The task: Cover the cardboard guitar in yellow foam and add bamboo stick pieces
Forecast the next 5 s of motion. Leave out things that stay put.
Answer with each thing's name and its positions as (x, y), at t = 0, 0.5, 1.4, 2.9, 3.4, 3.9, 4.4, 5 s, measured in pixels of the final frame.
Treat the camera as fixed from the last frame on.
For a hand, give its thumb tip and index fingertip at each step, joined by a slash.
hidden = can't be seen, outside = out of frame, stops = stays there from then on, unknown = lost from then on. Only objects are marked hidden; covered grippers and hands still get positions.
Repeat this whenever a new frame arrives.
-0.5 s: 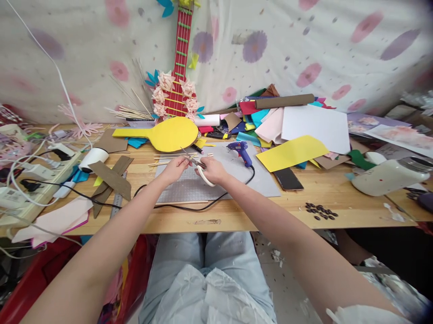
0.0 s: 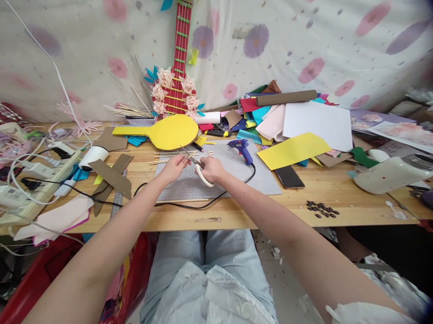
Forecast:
white-handled scissors: (200, 169) (225, 172) (232, 162) stops
right hand: (195, 169)/(200, 169) (223, 173)/(224, 164) (192, 154)/(196, 162) (195, 157)/(199, 166) (196, 154)/(202, 161) (196, 156)/(202, 163) (194, 154)/(200, 161) (195, 160)/(199, 164)

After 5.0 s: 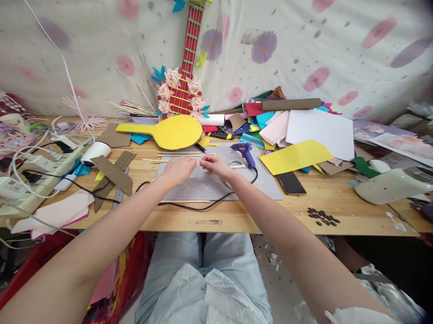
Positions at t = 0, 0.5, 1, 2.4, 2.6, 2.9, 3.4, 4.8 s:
white-handled scissors: (235, 165) (235, 165) (235, 165) (235, 165) (235, 165) (235, 165) (235, 165) (213, 164)
long bamboo stick: (195, 162) (174, 169) hidden (171, 171) stops
short bamboo stick piece: (200, 160) (207, 159) (202, 161) (206, 161) (207, 159) (213, 157) (207, 157) (195, 159)
left hand: (198, 165)/(193, 167) (189, 152)/(193, 159) (203, 168)/(199, 172) unknown
right hand: (199, 161)/(203, 165) (207, 159)/(211, 164) (202, 161)/(204, 168) (205, 160)/(209, 167) (207, 158)/(210, 166) (215, 156)/(216, 158) (207, 160)/(206, 162) (206, 169)/(214, 161)

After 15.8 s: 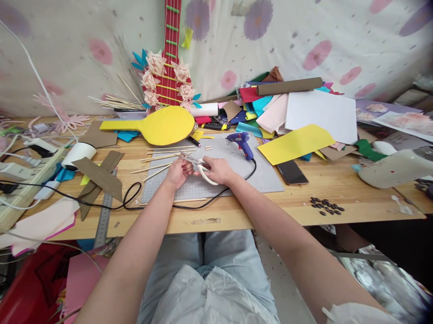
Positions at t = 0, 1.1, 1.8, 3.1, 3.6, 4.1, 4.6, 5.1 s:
white-handled scissors: (202, 168) (203, 164) (230, 156) (244, 161) stops
long bamboo stick: (156, 174) (156, 174) (156, 174) (170, 156) (154, 158) stops
short bamboo stick piece: (185, 157) (186, 155) (188, 149) hidden hidden hidden hidden hidden
left hand: (187, 154)/(182, 166) (183, 149)/(183, 162) (191, 147)/(187, 149) (166, 159)/(169, 156) (227, 164)/(222, 153) (172, 173)/(160, 163) (190, 173)/(188, 163) (183, 162)/(183, 163)
right hand: (194, 172)/(203, 168) (198, 165)/(207, 164) (231, 159)/(235, 157) (213, 150)/(209, 151) (225, 144)/(221, 140) (219, 147)/(215, 144) (215, 149)/(216, 148) (215, 149)/(216, 148)

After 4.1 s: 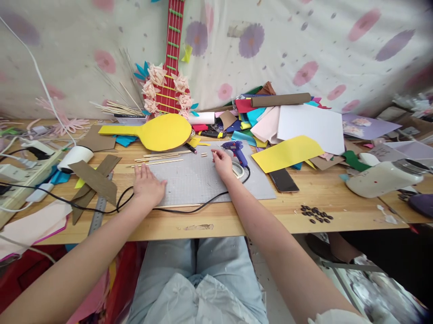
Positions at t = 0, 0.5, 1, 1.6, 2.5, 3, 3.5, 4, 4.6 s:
left hand: (167, 178)/(156, 168) (186, 179)/(184, 169) (179, 168)/(179, 168) (178, 166)/(178, 169) (179, 167)/(178, 169) (174, 163)/(173, 163) (179, 167)/(179, 168) stops

